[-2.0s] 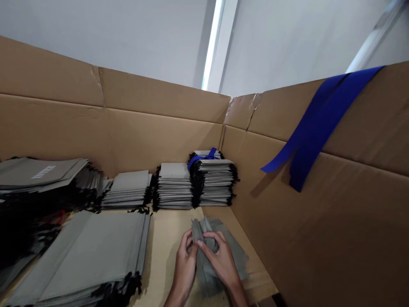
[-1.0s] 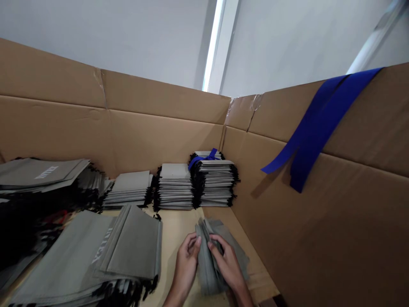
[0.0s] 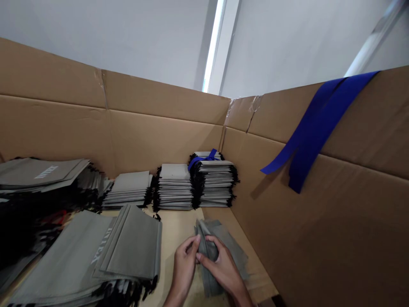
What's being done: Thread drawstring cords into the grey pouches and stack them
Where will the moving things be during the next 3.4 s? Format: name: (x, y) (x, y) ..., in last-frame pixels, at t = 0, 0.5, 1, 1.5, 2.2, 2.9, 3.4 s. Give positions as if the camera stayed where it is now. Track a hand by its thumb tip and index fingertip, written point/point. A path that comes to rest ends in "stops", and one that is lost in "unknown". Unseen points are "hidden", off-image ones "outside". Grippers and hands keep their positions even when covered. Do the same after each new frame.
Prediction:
bunch of grey pouches without cords: (212, 251) (216, 251) (229, 247) (230, 243) stops
bunch of grey drawstring pouches: (131, 243) (131, 243) (131, 243) (129, 251) (142, 249) (100, 239) (95, 251)
left hand: (201, 237)/(204, 241) (197, 236)/(193, 227) (219, 242)/(206, 228) (113, 219)/(105, 233) (155, 230)/(153, 221) (75, 235)/(76, 222) (71, 244)/(68, 228)
right hand: (201, 255)/(203, 238) (212, 240)/(214, 227) (225, 250)/(224, 238) (155, 261)/(154, 244) (164, 249)/(169, 232) unknown

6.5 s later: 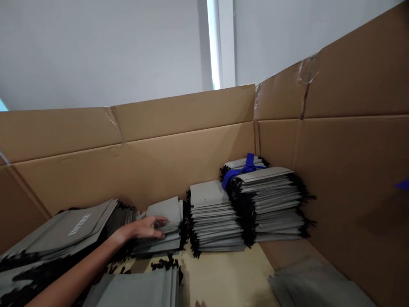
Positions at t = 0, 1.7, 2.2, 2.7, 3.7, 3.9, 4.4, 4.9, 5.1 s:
bunch of grey INTEX drawstring pouches: (161, 217) (163, 216) (163, 215) (156, 216) outside outside outside outside outside
left hand: (162, 240)/(168, 223) (163, 237)/(170, 222) (167, 233)/(169, 225) (161, 221)/(163, 213) outside outside outside outside outside

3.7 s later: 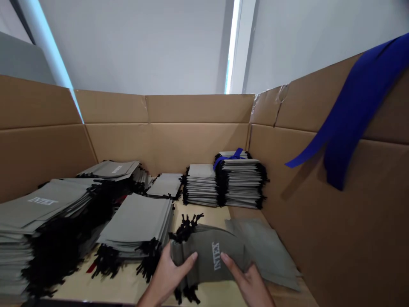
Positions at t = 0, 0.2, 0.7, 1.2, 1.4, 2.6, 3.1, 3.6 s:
bunch of grey INTEX drawstring pouches: (208, 255) (204, 255) (213, 268) (211, 267) (212, 259) (205, 242) (202, 242) (204, 254)
left hand: (194, 252)/(188, 243) (192, 250)/(183, 245) (199, 272)/(190, 240) (194, 264)/(192, 256) (195, 254)/(193, 246) (194, 224)/(194, 225) unknown
right hand: (225, 254)/(220, 250) (220, 259)/(217, 253) (220, 278)/(215, 261) (224, 270)/(223, 267) (225, 260)/(224, 255) (214, 239)/(214, 241) (213, 237)/(211, 238) (218, 241)/(219, 242)

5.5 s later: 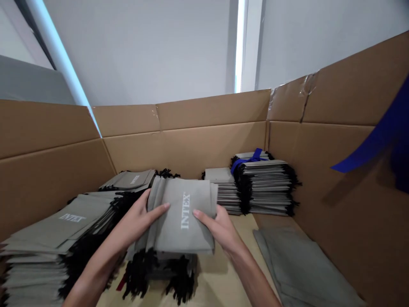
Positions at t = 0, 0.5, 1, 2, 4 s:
bunch of grey INTEX drawstring pouches: (179, 217) (168, 223) (166, 229) (170, 224) (170, 224)
grey INTEX pouch without cord: hidden hidden hidden (183, 192) (288, 257)
left hand: (168, 201)/(161, 187) (154, 217)/(153, 206) (155, 216)/(151, 207) (156, 231)/(152, 215) unknown

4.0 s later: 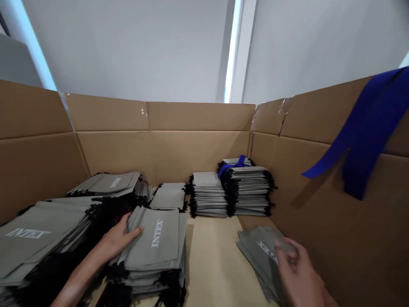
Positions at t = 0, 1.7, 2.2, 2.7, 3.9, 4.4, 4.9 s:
right hand: (274, 243)/(278, 242) (182, 219)/(181, 219) (179, 219)/(183, 216) (179, 218)/(184, 214) unknown

